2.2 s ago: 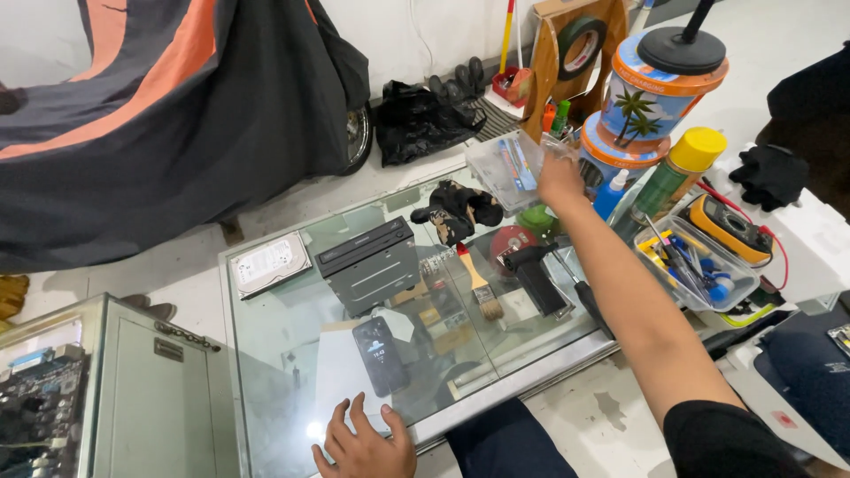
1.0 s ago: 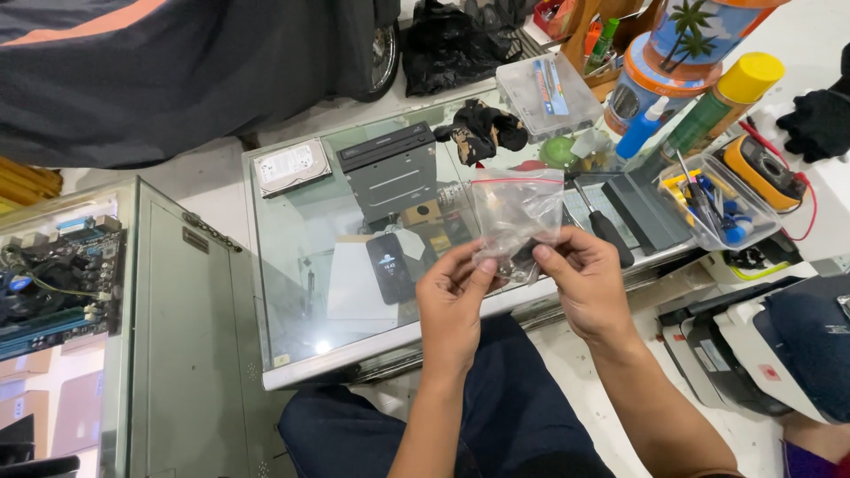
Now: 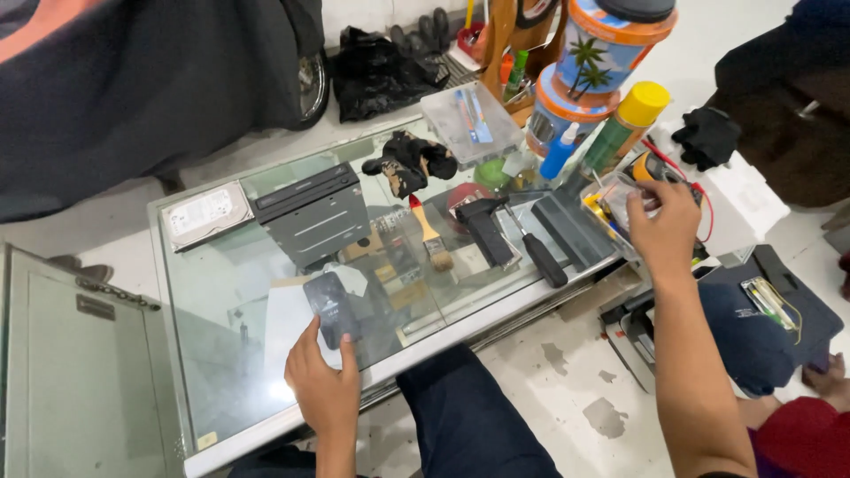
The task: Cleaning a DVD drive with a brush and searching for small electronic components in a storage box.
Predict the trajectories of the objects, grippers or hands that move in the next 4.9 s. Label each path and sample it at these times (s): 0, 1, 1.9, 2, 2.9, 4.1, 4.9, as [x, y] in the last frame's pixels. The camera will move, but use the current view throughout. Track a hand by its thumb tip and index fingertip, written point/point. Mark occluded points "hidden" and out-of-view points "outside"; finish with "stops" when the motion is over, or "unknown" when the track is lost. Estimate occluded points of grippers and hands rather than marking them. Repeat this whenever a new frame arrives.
clear zip bag with red seal and small parts: [632, 199] [695, 148] [668, 166] [668, 166] [668, 166] [668, 166] hidden
flat blue and white packet: [471, 116] [471, 116] [467, 112] [467, 112] [610, 213] [616, 218] [616, 218]
clear plastic compartment storage box: [470, 123] [470, 123] [470, 123] [470, 123] [470, 123] [460, 116] [419, 297]
left hand: [343, 339]/[318, 320] [342, 338]/[313, 324] [343, 337]/[313, 322] [342, 337]/[310, 323] [342, 345]/[311, 330] [341, 342]/[306, 330] [353, 352]/[334, 330]
right hand: [635, 194]/[637, 185] [716, 166]/[708, 163] [460, 141]/[486, 121] [468, 143]/[490, 126] [626, 228]/[634, 209] [488, 115]/[506, 107] [478, 289]/[480, 271]

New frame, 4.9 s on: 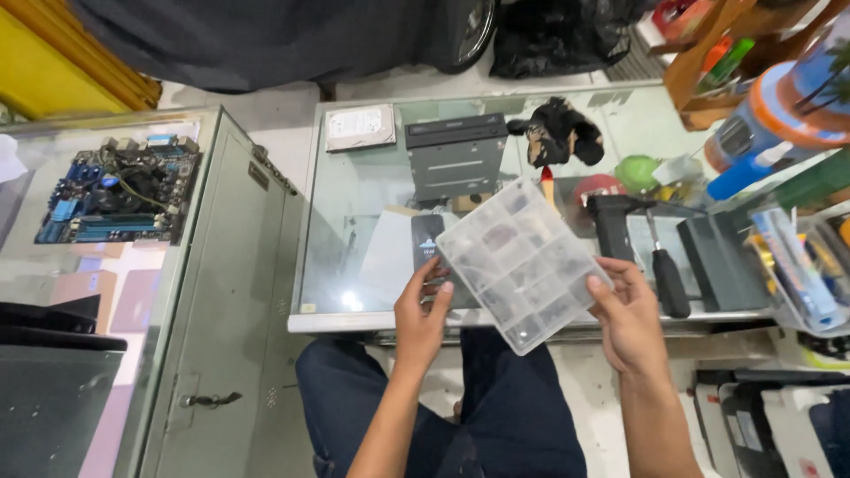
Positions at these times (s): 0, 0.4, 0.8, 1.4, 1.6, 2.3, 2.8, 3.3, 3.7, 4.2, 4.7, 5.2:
clear plastic compartment storage box: [523, 263] [456, 282] [456, 281] [449, 275] [447, 271] [445, 272] [446, 264] stops
left hand: [448, 285]/[437, 260] [410, 305]/[397, 282] [410, 303]/[397, 278] [439, 329]/[412, 291] [458, 342]/[406, 286] [369, 329]/[320, 339] [270, 332]/[239, 321] [305, 225]/[277, 223] [304, 229]/[286, 228] [310, 225]/[292, 226] stops
right hand: [588, 277]/[597, 261] [510, 317]/[515, 305] [491, 276]/[504, 263] [502, 268]/[494, 273] [510, 285]/[509, 259] [497, 301]/[501, 273] [520, 269]/[523, 249] [524, 272]/[526, 271] [532, 283]/[532, 288] [531, 277]/[527, 280] [530, 284]/[532, 297] [538, 296]/[541, 309]

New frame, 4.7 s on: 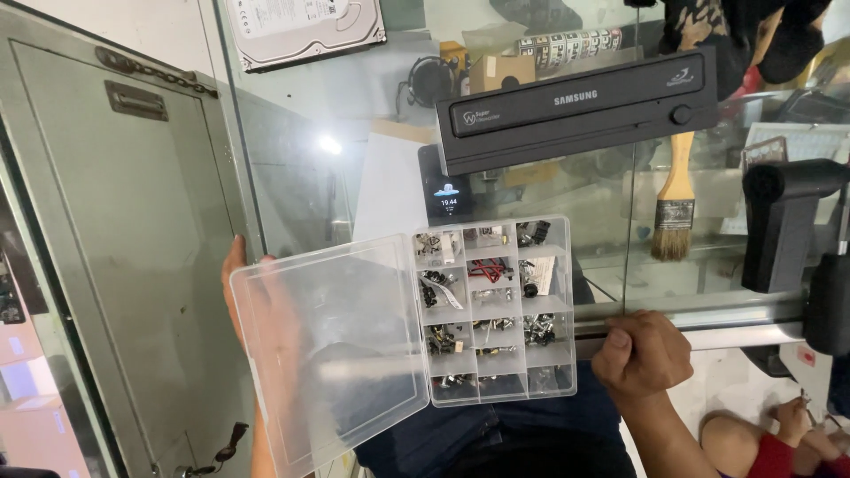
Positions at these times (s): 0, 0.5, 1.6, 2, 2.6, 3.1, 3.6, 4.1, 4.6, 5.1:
tiny clear plastic pouch: hidden hidden hidden hidden hidden hidden [547, 367] [547, 367] [551, 367] [585, 356]
left hand: [265, 264]/[234, 240] [268, 258]/[237, 238] [262, 254]/[232, 232] [262, 250]/[229, 232] [255, 253]/[228, 233] [259, 255]/[234, 233] [259, 264]/[263, 245] [255, 262]/[262, 252] [256, 265]/[249, 241] [261, 262]/[254, 247]
right hand: [625, 330]/[615, 324] [625, 323]/[622, 333] [645, 308]/[647, 318] [641, 314]/[639, 338] [630, 316]/[635, 332] [636, 339]/[625, 326] [613, 334]/[616, 321] [547, 403]/[538, 366] [571, 389]/[564, 372] [622, 355]/[615, 353]

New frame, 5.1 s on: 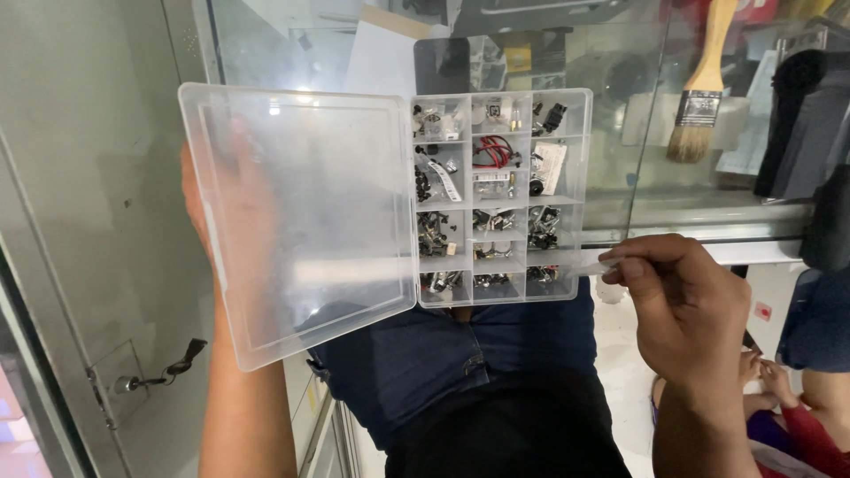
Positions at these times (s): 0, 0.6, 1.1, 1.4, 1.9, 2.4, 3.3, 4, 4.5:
tiny clear plastic pouch: [587, 263] [582, 259] [570, 258] [550, 231] stops
thin metal pin: hidden hidden hidden hidden hidden hidden [602, 310] outside outside
left hand: [230, 123]/[222, 118] [237, 121]/[208, 99] [234, 124]/[199, 102] [247, 118]/[225, 134] [232, 126]/[233, 119] [229, 126]/[232, 115] [245, 152]/[197, 124] [243, 136]/[202, 117] [247, 133]/[208, 112]
right hand: [631, 254]/[623, 253] [611, 256]/[638, 245] [602, 255]/[617, 259] [565, 244]/[566, 247] [551, 313]/[545, 289] [548, 310]/[544, 276] [609, 305]/[617, 309] outside outside

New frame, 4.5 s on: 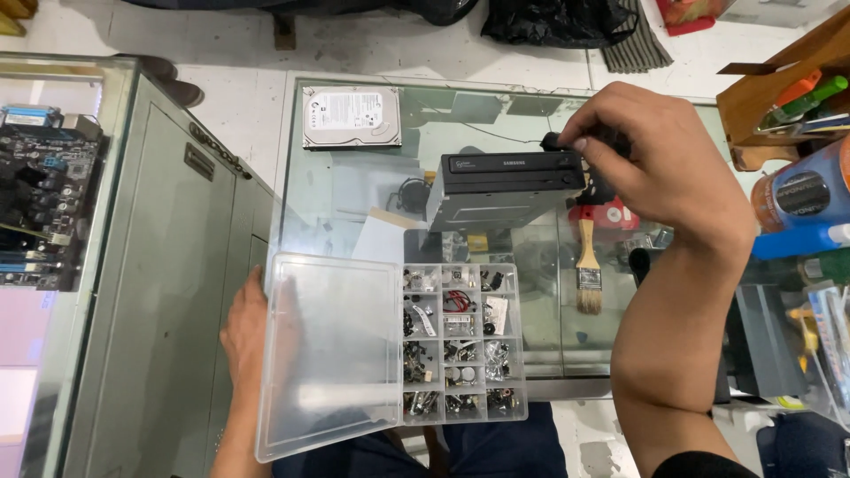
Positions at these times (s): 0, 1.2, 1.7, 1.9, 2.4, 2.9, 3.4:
thin metal pin: [560, 146] [577, 138] [584, 130] [589, 122] [582, 131] [550, 157] [552, 162]
left hand: [284, 280]/[255, 267] [561, 158]/[551, 127] [576, 140]/[560, 139] [573, 128]/[563, 131] [563, 126]/[555, 125] [530, 167]/[524, 154] [541, 157]/[527, 161]
right hand: [587, 140]/[571, 142] [590, 143]/[585, 117] [585, 137]/[592, 120] [587, 131]/[610, 116] [583, 146]/[600, 131] [567, 160]/[569, 158] [568, 167]/[567, 161]

